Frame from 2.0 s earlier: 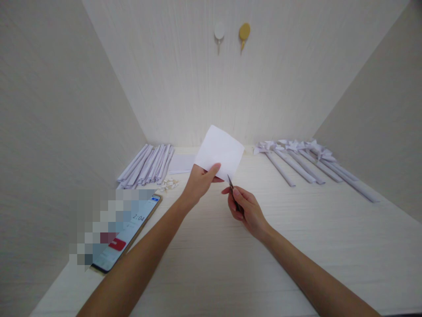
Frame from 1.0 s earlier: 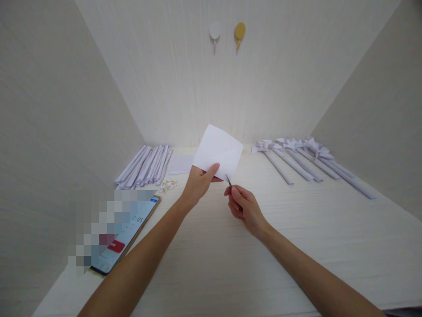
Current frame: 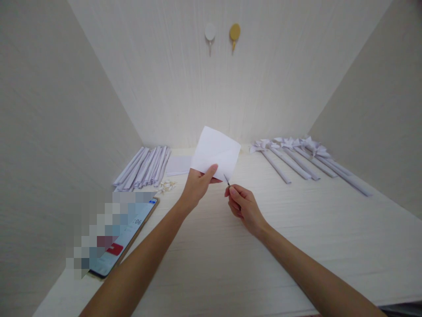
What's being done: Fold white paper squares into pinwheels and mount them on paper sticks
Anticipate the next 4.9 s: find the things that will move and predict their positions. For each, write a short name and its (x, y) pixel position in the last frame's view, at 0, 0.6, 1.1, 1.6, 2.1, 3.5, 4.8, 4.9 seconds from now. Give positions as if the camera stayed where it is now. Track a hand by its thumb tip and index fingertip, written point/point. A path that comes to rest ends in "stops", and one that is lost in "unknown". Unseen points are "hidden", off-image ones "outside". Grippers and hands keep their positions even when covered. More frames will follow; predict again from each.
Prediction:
white paper square: (216, 153) (219, 155) (220, 156) (222, 158) (222, 158) (223, 159) stops
left hand: (218, 165)/(217, 160) (221, 167)/(222, 166) (222, 168)/(223, 166) (223, 169)/(224, 167) (224, 169)/(224, 167) (224, 171)/(225, 166) (226, 173)/(227, 170) (226, 173)/(227, 169)

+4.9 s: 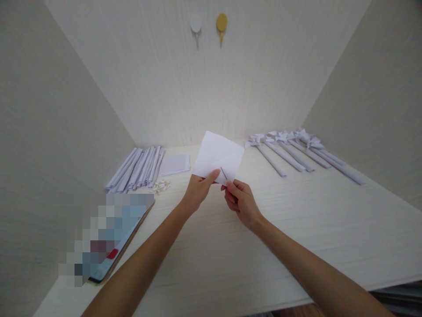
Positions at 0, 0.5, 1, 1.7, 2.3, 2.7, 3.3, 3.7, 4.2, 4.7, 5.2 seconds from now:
white paper square: (219, 157) (219, 157) (219, 157) (220, 158) (220, 159) (219, 158) (220, 160) (218, 163) (212, 154) (206, 147) (208, 151)
left hand: (220, 169)/(221, 165) (219, 170)/(220, 163) (220, 170)/(221, 166) (221, 170)/(221, 169) (219, 171)/(220, 169) (220, 171)/(220, 166) (221, 171)/(220, 167) (208, 164)/(206, 165) unknown

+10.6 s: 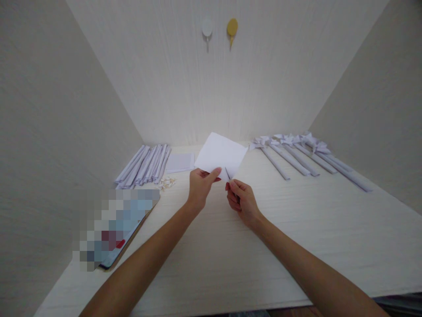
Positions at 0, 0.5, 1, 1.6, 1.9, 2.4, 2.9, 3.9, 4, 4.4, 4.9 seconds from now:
white paper square: (222, 156) (221, 158) (221, 158) (222, 158) (223, 158) (223, 159) (223, 159) (223, 159) (223, 159) (223, 160) (211, 169)
small dark scissors: (231, 180) (230, 181) (230, 180) (231, 180) (231, 179) (231, 180) (231, 179) (232, 179) (231, 179) (231, 179) (223, 186)
left hand: (223, 168)/(221, 169) (222, 168)/(218, 167) (222, 168)/(219, 167) (223, 168)/(220, 167) (224, 169)/(220, 166) (224, 169)/(221, 166) (224, 170)/(221, 166) (225, 170)/(222, 166) (225, 170)/(222, 166) (219, 166)/(216, 164) (206, 175)/(205, 175)
right hand: (228, 181)/(228, 190) (228, 181)/(227, 191) (228, 181)/(228, 191) (229, 181)/(229, 191) (228, 181)/(228, 190) (229, 181)/(229, 191) (229, 180)/(228, 190) (228, 180)/(230, 191) (228, 180)/(229, 191) (228, 181)/(228, 191) (222, 187)/(224, 197)

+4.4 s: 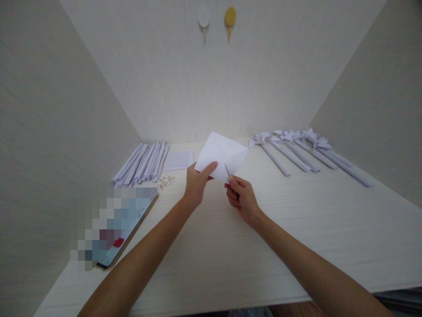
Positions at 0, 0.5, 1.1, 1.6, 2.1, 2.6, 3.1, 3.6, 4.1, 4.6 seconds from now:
white paper square: (222, 157) (210, 166) (207, 151) (204, 145) (210, 146) (213, 147) stops
small dark scissors: (230, 176) (222, 183) (228, 179) stops
left hand: (218, 162)/(215, 161) (205, 172)/(204, 172) (210, 157)/(205, 165) (213, 161)/(213, 163) (219, 163)/(220, 167) (223, 164)/(222, 168) stops
right hand: (227, 178)/(228, 188) (221, 184)/(223, 195) (227, 179)/(225, 188) stops

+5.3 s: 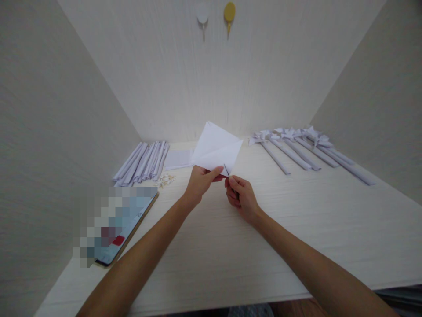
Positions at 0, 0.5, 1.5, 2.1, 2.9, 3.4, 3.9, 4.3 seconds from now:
left hand: (226, 167)/(225, 170) (226, 167)/(224, 170) (220, 162)/(216, 160) (220, 162)/(215, 161) (220, 162)/(215, 159) (219, 162)/(215, 160) (220, 162)/(214, 159) (221, 163)/(217, 162)

